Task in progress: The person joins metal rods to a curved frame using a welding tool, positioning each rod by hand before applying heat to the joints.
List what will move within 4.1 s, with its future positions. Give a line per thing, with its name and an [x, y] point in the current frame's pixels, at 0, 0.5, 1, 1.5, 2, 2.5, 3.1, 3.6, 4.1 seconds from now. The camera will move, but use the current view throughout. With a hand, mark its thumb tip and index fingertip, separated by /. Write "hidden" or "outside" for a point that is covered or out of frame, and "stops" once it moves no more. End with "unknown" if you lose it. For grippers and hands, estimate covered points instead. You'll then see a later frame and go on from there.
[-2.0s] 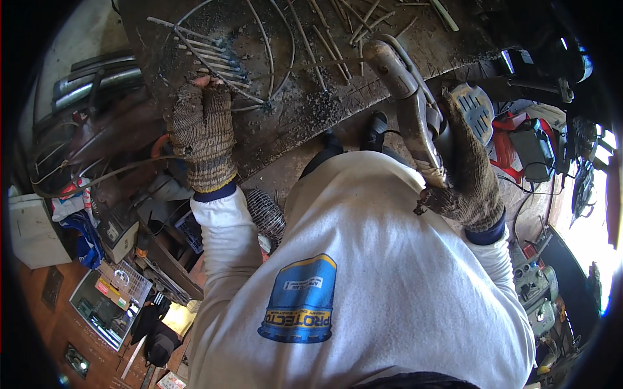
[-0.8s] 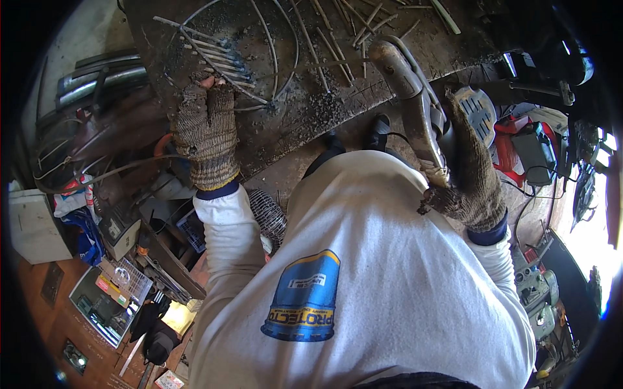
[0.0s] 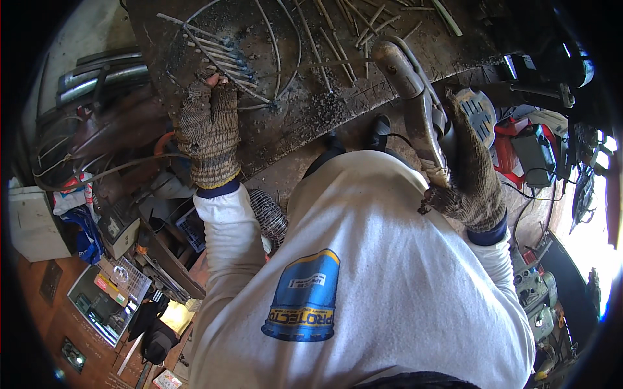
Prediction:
welding electrode holder with electrode: [420, 110] [422, 110] [422, 108] [420, 108] [423, 108] [420, 107] [412, 109] [407, 113] [400, 120]
right hand: [425, 199]/[448, 105] [424, 196]/[451, 105] [426, 198]/[451, 105] [424, 196]/[449, 104] [423, 197]/[449, 103] [423, 195]/[449, 102] [417, 196]/[445, 104] [414, 199]/[439, 107] [408, 205]/[438, 111]

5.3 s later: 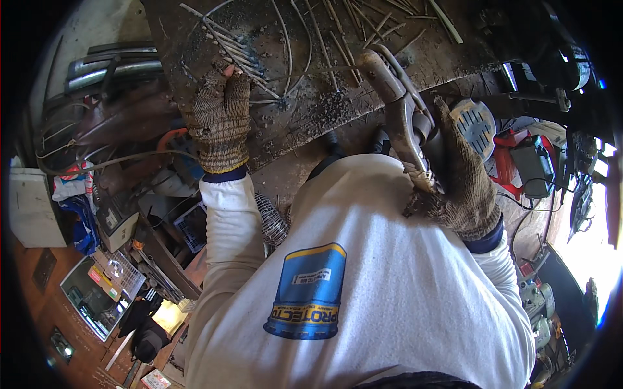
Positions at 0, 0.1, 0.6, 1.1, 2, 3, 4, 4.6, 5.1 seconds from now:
welding electrode holder with electrode: [402, 115] [406, 112] [415, 109] [409, 113] [400, 121] [420, 150] [399, 119] stops
left hand: [240, 78]/[235, 66] [241, 78]/[236, 66] [236, 79]/[232, 66] [240, 77]/[234, 64] [210, 75]/[203, 66] [231, 71]/[222, 62] [237, 77]/[228, 64] [238, 76]/[231, 64] [241, 77]/[238, 68]

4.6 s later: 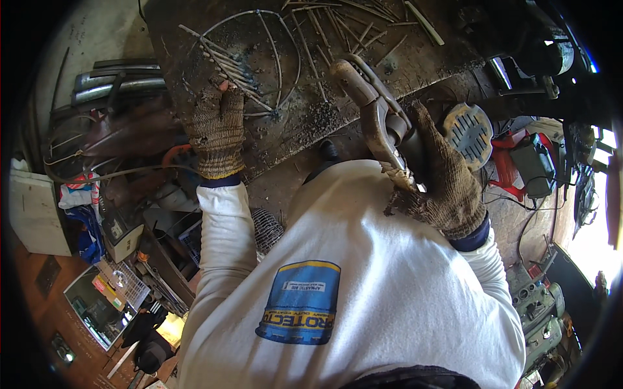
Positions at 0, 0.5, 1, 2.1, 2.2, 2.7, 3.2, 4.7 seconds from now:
welding electrode holder with electrode: [378, 120] [376, 120] [390, 114] [377, 115] [376, 115] [379, 117] [409, 110] [510, 90]
right hand: [390, 206]/[421, 110] [388, 200]/[420, 107] [392, 198]/[422, 110] [387, 196]/[417, 107] [387, 197]/[416, 107] [385, 189]/[412, 107] [398, 205]/[440, 109] [478, 167]/[484, 95]

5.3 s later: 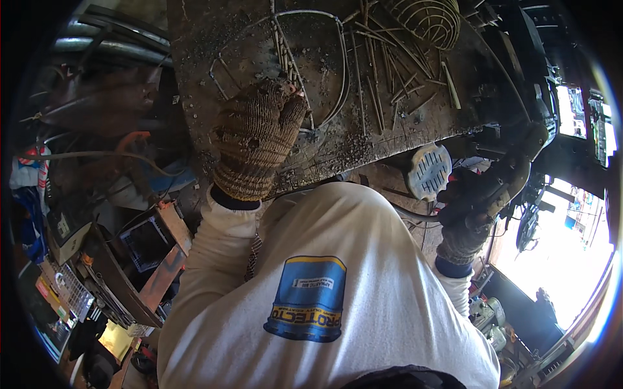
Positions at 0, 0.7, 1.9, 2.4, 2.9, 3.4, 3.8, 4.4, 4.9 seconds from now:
welding electrode holder with electrode: [516, 170] [507, 189] [472, 181] [445, 171] [421, 161] [415, 155] [418, 154] [420, 153] [429, 148]
left hand: [301, 103]/[289, 89] [297, 99]/[287, 73] [284, 97]/[281, 71] [279, 97]/[277, 71] [275, 96]/[275, 70] [281, 94]/[276, 70] [277, 96]/[271, 69] [260, 100]/[253, 73] [277, 93]/[278, 66]
right hand: [483, 220]/[481, 170] [477, 232]/[479, 181] [450, 239]/[456, 184] [434, 234]/[447, 176] [418, 233]/[437, 162] [409, 226]/[437, 158] [411, 228]/[439, 160] [410, 228]/[444, 156] [415, 211]/[442, 154]

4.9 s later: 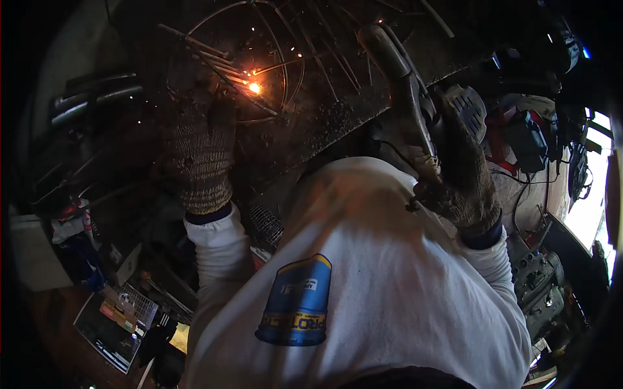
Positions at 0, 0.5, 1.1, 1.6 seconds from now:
welding electrode holder with electrode: [409, 97] [400, 100] [394, 99] [425, 92]
right hand: [407, 180]/[433, 99] [410, 198]/[428, 100] [403, 195]/[429, 102] [415, 199]/[445, 99]

